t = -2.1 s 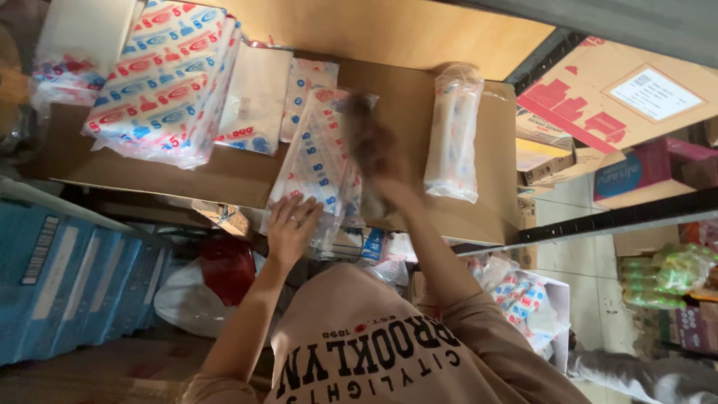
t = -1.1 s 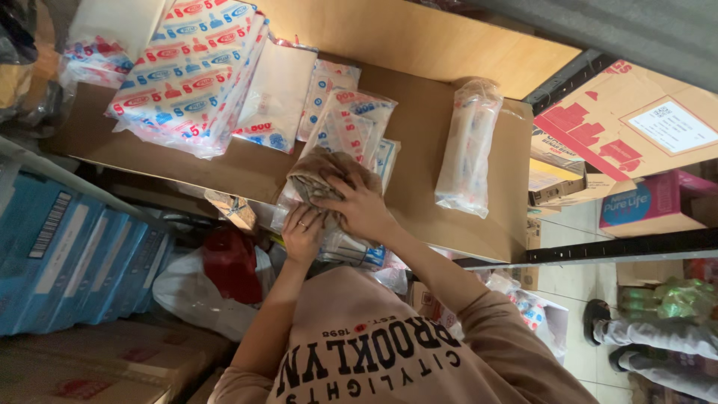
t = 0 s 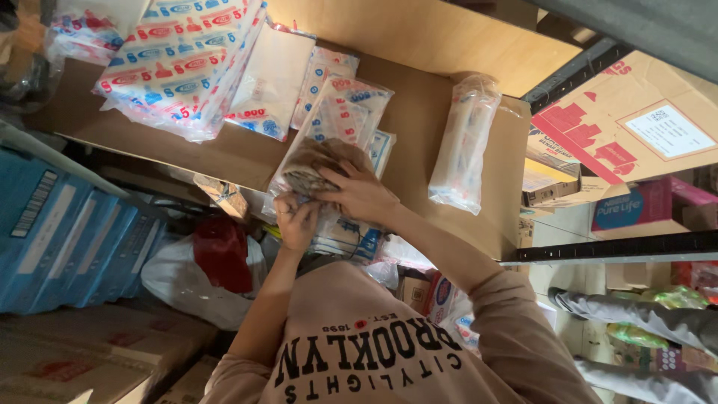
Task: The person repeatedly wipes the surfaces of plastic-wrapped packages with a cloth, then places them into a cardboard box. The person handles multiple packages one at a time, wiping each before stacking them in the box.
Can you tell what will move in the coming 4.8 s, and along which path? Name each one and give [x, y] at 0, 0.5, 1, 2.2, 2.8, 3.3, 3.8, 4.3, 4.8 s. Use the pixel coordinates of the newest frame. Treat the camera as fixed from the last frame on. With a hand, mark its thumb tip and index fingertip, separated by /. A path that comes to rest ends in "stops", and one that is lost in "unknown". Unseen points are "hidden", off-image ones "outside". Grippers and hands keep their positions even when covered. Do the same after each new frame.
brown wiping cloth: [323, 166] [307, 162] [340, 114] [338, 107] [305, 158] [301, 162] [333, 115] [346, 146] [337, 175]
left hand: [316, 207]/[314, 206] [313, 210]/[311, 207] [318, 208]/[316, 206] [314, 204]/[315, 202] [311, 201]/[310, 200] [311, 204]/[311, 201] [314, 204]/[313, 201] [321, 210]/[310, 176] [322, 206]/[312, 177]
right hand: [340, 205]/[317, 197] [311, 197]/[291, 188] [342, 134]/[325, 121] [337, 125]/[323, 114] [331, 188]/[307, 181] [320, 191]/[296, 182] [341, 136]/[319, 125] [351, 162]/[332, 151] [358, 197]/[333, 188]

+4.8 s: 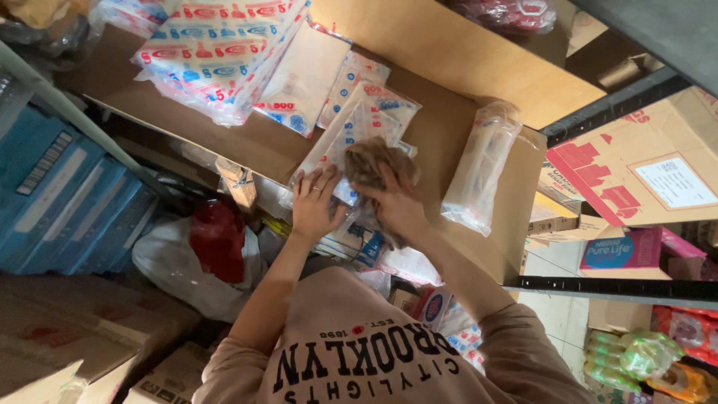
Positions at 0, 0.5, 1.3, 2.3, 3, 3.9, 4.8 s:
brown wiping cloth: [378, 168] [406, 118] [364, 118] [433, 191] [451, 233] [451, 233] [454, 189]
small narrow printed plastic pack: [355, 140] [355, 140] [355, 140] [368, 150] [388, 191] [457, 156] [459, 121]
thick white plastic pack printed 500: [334, 146] [334, 146] [334, 146] [334, 146] [334, 146] [384, 194] [369, 197]
left hand: [343, 203]/[339, 173] [341, 197]/[336, 175] [341, 194]/[339, 180] [353, 199]/[357, 173] [343, 196]/[356, 197] [363, 208]/[332, 195] [306, 217]/[316, 206]
right hand: [380, 199]/[357, 187] [396, 135]/[380, 116] [357, 158]/[340, 139] [422, 197]/[414, 168] [398, 191]/[391, 183] [456, 159]/[468, 142] [442, 198]/[443, 162]

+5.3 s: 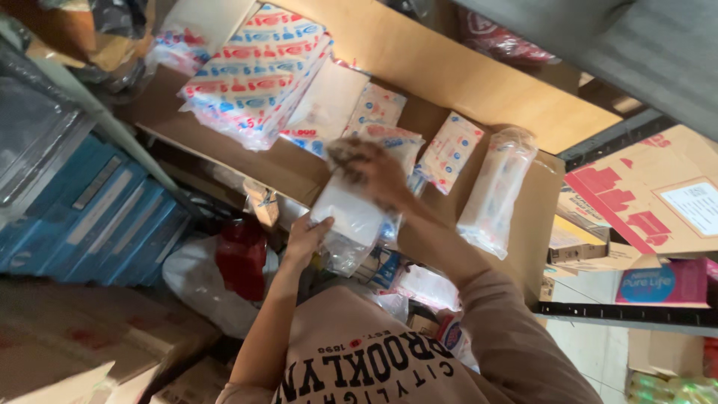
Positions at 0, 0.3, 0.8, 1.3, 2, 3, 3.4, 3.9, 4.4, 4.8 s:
brown wiping cloth: [359, 160] [385, 115] [342, 175] [364, 129] [351, 164] [463, 257] [405, 206] [407, 168] [382, 188] [358, 202]
thick white plastic pack printed 500: [359, 202] [356, 186] [370, 171] [357, 186] [359, 189] [379, 189] [381, 214] [369, 213] [365, 214] [376, 200]
left hand: [331, 221]/[331, 218] [332, 211]/[331, 206] [330, 212]/[331, 210] [328, 212]/[329, 208] [326, 214]/[327, 211] [359, 224]/[372, 216] [350, 264]/[357, 255] [352, 260]/[355, 255] [346, 261]/[354, 255] [346, 257]/[355, 252]
right hand: [357, 181]/[350, 166] [389, 129]/[382, 113] [342, 211]/[357, 196] [361, 150]/[368, 143] [347, 189]/[358, 184] [460, 256]/[457, 249] [393, 235]/[398, 235] [399, 173]/[402, 163] [376, 210]/[381, 201] [355, 225]/[354, 209]

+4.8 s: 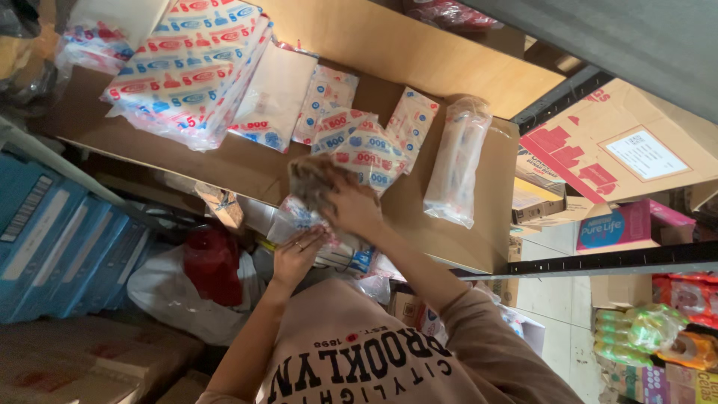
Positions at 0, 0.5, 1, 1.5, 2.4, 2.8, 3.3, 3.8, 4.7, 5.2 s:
brown wiping cloth: [321, 183] [378, 120] [309, 186] [347, 184] [396, 179] [426, 125] stops
thick white plastic pack printed 500: [342, 180] [333, 189] [345, 182] [341, 196] [322, 200] [318, 212] [262, 211] [173, 196] [232, 130] [309, 111]
thin white plastic pack printed 500: [274, 98] [274, 98] [274, 98] [274, 98] [274, 98] [274, 98] [274, 98] [311, 60] [338, 54] [402, 75]
left hand: [315, 241]/[324, 235] [313, 239]/[325, 231] [312, 248]/[319, 241] [319, 256]/[324, 249] [313, 221]/[303, 215] [307, 217]/[300, 207] [244, 231]/[219, 218] [161, 208]/[123, 207] [215, 113]/[190, 105] [280, 123]/[265, 127]
right hand: [323, 207]/[322, 191] [374, 125]/[379, 114] [308, 201]/[306, 189] [348, 201]/[349, 196] [392, 187]/[395, 169] [366, 224]/[355, 201] [310, 187]/[321, 170] [308, 126]/[303, 97] [390, 64]/[386, 56] [449, 101]/[439, 90]

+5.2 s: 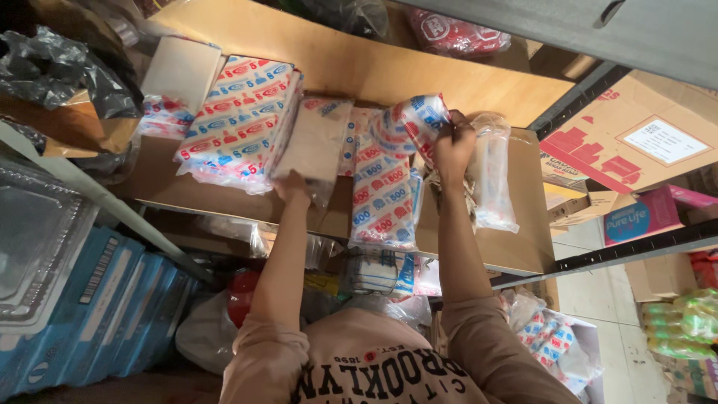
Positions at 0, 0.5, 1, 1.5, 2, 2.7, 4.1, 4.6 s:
brown wiping cloth: [435, 182] [435, 182] [435, 182] [435, 182] [435, 182] [435, 182] [417, 183] [404, 205]
thick white plastic pack printed 500: [313, 146] [299, 152] [316, 151] [324, 148] [327, 144] [321, 163] hidden hidden
thin white plastic pack printed 500: [406, 126] [340, 110] [294, 156] [298, 156] [298, 157] [295, 171] [296, 159] [296, 159]
flat white plastic pack printed 500: [383, 196] [383, 196] [383, 196] [383, 196] [383, 196] [383, 196] [369, 201] [397, 192]
left hand: [287, 162]/[272, 166] [268, 176]/[247, 176] [272, 176]/[264, 196] [287, 194]/[271, 183] [283, 199]/[267, 189] [294, 209]/[274, 195] [378, 254]/[367, 234] [377, 274]/[374, 258]
right hand: [448, 127]/[438, 117] [363, 121]/[356, 119] [317, 180]/[323, 168] [320, 171]/[322, 167] [318, 170]/[320, 173] [315, 199]/[327, 204] [400, 211]/[410, 178] [372, 247]/[352, 238]

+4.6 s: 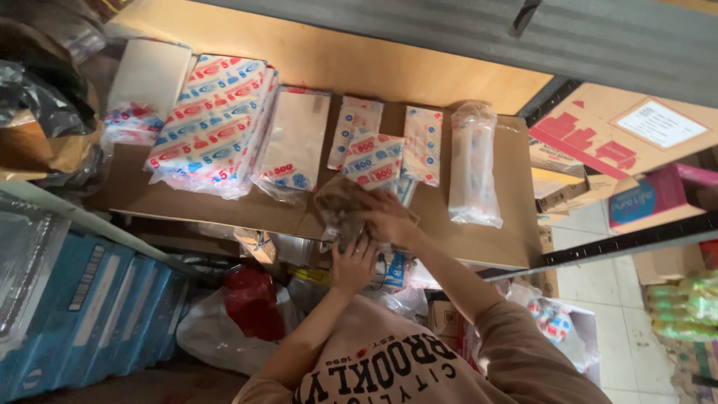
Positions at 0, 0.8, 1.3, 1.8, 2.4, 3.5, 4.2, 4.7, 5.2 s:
brown wiping cloth: [348, 204] [346, 194] [372, 135] [359, 196] [437, 235] [365, 210] [325, 229] [412, 188] [322, 234]
flat white plastic pack printed 500: [366, 180] [368, 168] [360, 195] [362, 192] [348, 204] [362, 225] [367, 224] [355, 230] [365, 226]
left hand: [376, 251]/[374, 235] [370, 245]/[369, 233] [368, 250]/[367, 232] [361, 253]/[367, 244] [359, 220]/[371, 212] [294, 224]/[297, 226] [296, 227]/[299, 231] stops
right hand: [372, 223]/[350, 215] [356, 219]/[356, 208] [374, 158]/[374, 155] [367, 220]/[365, 213] [439, 238]/[438, 242] [368, 235]/[351, 221] [325, 254]/[308, 237] [407, 211]/[400, 192] [323, 261]/[306, 242]

